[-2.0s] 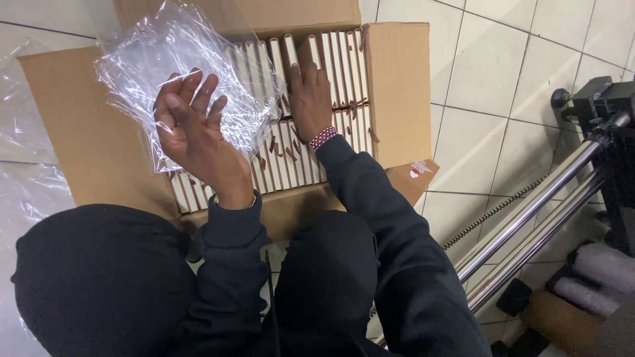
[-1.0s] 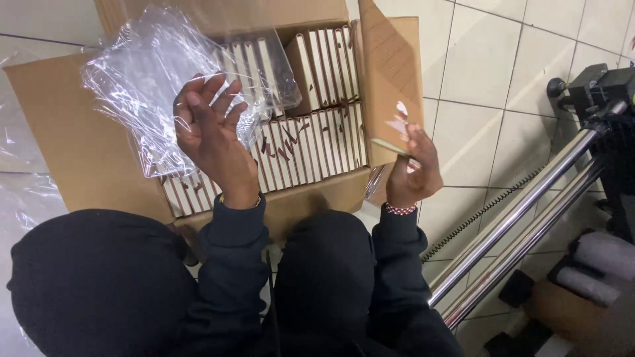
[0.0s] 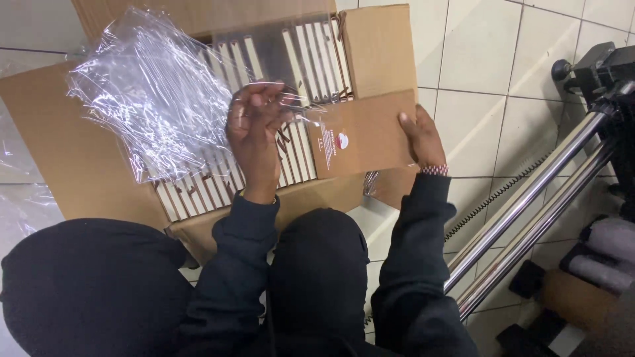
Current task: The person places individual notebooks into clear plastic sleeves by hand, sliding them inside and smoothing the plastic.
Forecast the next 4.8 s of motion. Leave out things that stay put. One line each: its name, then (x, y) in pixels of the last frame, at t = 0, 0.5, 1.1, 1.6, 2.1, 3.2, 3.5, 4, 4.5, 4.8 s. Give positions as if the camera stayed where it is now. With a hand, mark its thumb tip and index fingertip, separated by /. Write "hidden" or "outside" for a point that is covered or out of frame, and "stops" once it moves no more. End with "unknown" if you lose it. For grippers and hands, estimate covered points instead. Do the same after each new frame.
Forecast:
brown notebook: (364, 134) (372, 184) (360, 164) (350, 166) (355, 146) (346, 172) (351, 159) (350, 145) (344, 144) (342, 146)
clear plastic sleeve: (258, 61) (318, 53) (319, 59) (302, 60) (312, 63) (336, 67) (327, 60) (330, 58) (334, 58) (337, 58)
left hand: (255, 94)/(259, 84) (312, 111)/(299, 102) (317, 115)/(311, 114) (309, 120)/(308, 115) (320, 126)/(317, 118) (300, 106)/(296, 98) (309, 110)/(301, 104) (295, 109)/(288, 96) (293, 111)/(293, 104) (292, 110)/(290, 104)
right hand: (392, 109)/(403, 98) (400, 185)/(392, 177) (393, 165)/(388, 166) (383, 169)/(378, 169) (390, 159)/(385, 159) (385, 168)/(382, 162) (389, 168)/(388, 160) (383, 172)/(388, 161) (365, 176)/(370, 165) (359, 183)/(369, 175)

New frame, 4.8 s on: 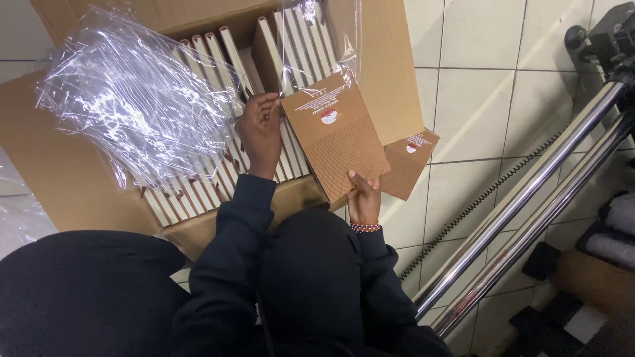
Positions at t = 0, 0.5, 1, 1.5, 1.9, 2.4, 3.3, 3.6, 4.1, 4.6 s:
brown notebook: (335, 135) (337, 130) (332, 121) (331, 126) (328, 130) (331, 132) (329, 120) (330, 120) (328, 111) (327, 110)
clear plastic sleeve: (319, 42) (322, 45) (318, 39) (312, 40) (305, 38) (310, 40) (321, 39) (320, 39) (316, 37) (313, 37)
left hand: (275, 101)/(273, 95) (280, 104)/(279, 100) (282, 106)/(273, 93) (292, 101)/(277, 72) (288, 81)/(295, 74) (283, 80)/(286, 84) (281, 97)/(267, 74) (281, 90)/(278, 75) (280, 90)/(278, 75) (271, 69)/(281, 64)
right hand: (356, 174)/(366, 164) (354, 168)/(370, 161) (342, 167)/(353, 151) (343, 173)/(362, 150) (339, 175)/(361, 153) (343, 175)/(363, 155) (340, 162)/(351, 167) (341, 158)/(352, 163) (341, 158)/(351, 158) (338, 156)/(352, 145)

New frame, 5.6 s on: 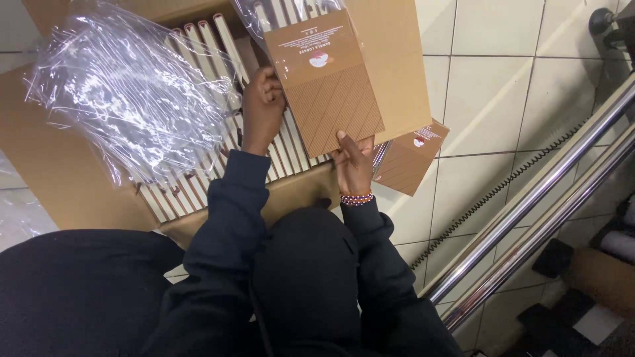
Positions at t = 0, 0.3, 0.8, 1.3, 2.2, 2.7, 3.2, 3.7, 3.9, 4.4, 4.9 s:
brown notebook: (323, 84) (322, 83) (317, 83) (327, 107) (328, 121) (321, 117) (331, 103) (332, 95) (327, 93) (322, 103) (329, 101)
clear plastic sleeve: (293, 22) (286, 22) (261, 8) (263, 32) (267, 51) (262, 49) (296, 25) (303, 28) (298, 25) (298, 33) (308, 34)
left hand: (280, 95)/(279, 69) (304, 75)/(294, 34) (299, 47)/(315, 37) (319, 64)/(327, 63) (326, 80)/(324, 79) (332, 86)/(333, 83) (325, 90)/(328, 90) (309, 66)/(258, 41) (305, 69)/(289, 56) (302, 77)/(294, 71) (301, 72)/(293, 68)
right hand: (338, 135)/(361, 123) (334, 136)/(358, 117) (334, 133)/(356, 119) (352, 157)/(370, 136) (362, 161)/(369, 145) (354, 155)/(361, 142) (356, 150)/(363, 153) (349, 147)/(360, 131) (355, 149)/(358, 140) (381, 97)/(376, 86) (382, 85)/(380, 80)

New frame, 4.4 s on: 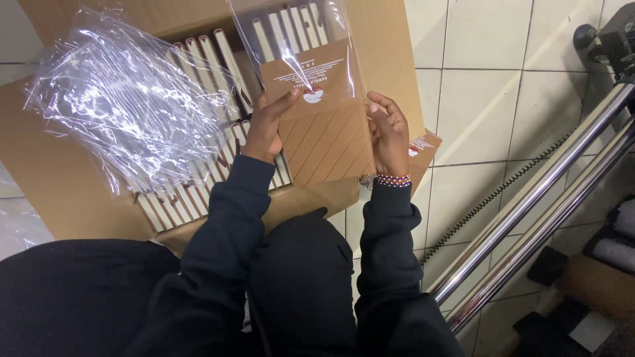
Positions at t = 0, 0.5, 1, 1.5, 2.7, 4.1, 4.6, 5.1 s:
brown notebook: (319, 112) (325, 110) (312, 83) (314, 80) (345, 72) (317, 63) (316, 67) (323, 75)
clear plastic sleeve: (296, 45) (305, 46) (308, 36) (314, 38) (345, 39) (309, 37) (309, 40) (317, 48)
left hand: (299, 87)/(292, 81) (299, 82)/(290, 78) (325, 156)/(295, 82) (321, 144)/(285, 80) (320, 124)/(317, 105) (321, 117)/(309, 82) (319, 83)/(325, 76) (321, 97)/(326, 99)
right hand: (376, 107)/(371, 97) (377, 96)/(374, 90) (360, 77)/(358, 73) (353, 98)/(350, 92) (319, 111)/(319, 104) (365, 73)/(367, 75) (372, 87)/(380, 87) (345, 128)/(354, 122)

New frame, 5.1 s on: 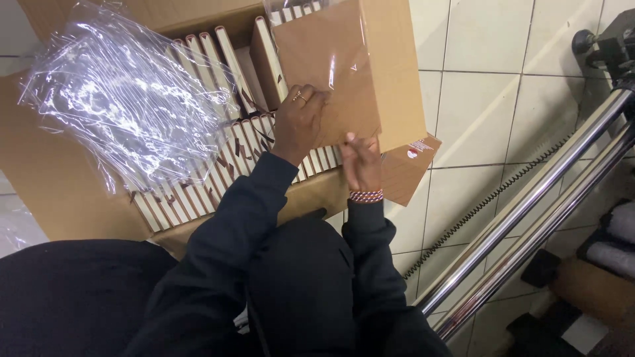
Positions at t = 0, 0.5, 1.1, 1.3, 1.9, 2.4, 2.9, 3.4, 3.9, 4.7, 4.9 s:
brown notebook: (326, 75) (333, 83) (327, 66) (322, 60) (297, 53) (302, 49) (292, 80) (290, 91) (291, 91) (294, 98) (293, 97)
clear plastic sleeve: (320, 48) (328, 56) (324, 53) (321, 54) (299, 57) (302, 56) (292, 84) (290, 96) stops
left hand: (324, 97)/(329, 100) (333, 107)/(331, 111) (331, 123)/(334, 122) (333, 127)/(335, 125) (339, 122)/(338, 128) (337, 123)/(337, 125) (308, 150)/(310, 154) (300, 160)/(306, 161) (278, 166)/(272, 164) (271, 156)/(271, 162) (273, 154)/(272, 156)
right hand: (347, 128)/(356, 123) (347, 135)/(357, 149) (343, 128)/(349, 139) (339, 126)/(338, 129) (330, 116)/(329, 116) (336, 102)/(328, 82) (306, 146)/(301, 139) (307, 166)/(312, 150) (324, 158)/(326, 158) (335, 153)/(335, 154) (335, 146)/(337, 149)

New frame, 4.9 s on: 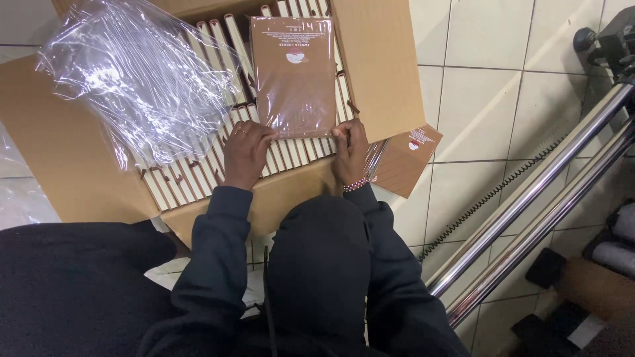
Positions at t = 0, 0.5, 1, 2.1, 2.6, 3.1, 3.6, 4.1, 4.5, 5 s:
brown notebook: (294, 77) (295, 75) (297, 79) (303, 88) (332, 89) (349, 89) (351, 94) (357, 150) (386, 145) (400, 143)
clear plastic sleeve: (294, 77) (295, 75) (297, 79) (303, 88) (332, 89) (349, 89) (351, 94) (357, 150) (386, 145) (400, 143)
left hand: (273, 133)/(273, 135) (266, 125)/(258, 115) (284, 145)/(298, 133) (294, 133)/(265, 105) (314, 141)/(301, 112) (326, 145)/(314, 113) (325, 151)/(315, 114) (340, 152)/(314, 107) (340, 144)/(339, 141) (364, 197)/(365, 194)
right hand: (335, 128)/(337, 131) (338, 120)/(342, 124) (309, 152)/(304, 132) (319, 147)/(344, 124) (336, 140)/(357, 124) (360, 144)/(388, 123) (387, 147)/(401, 127) (387, 187)/(400, 164) (455, 168)/(444, 143) (398, 177)/(404, 161)

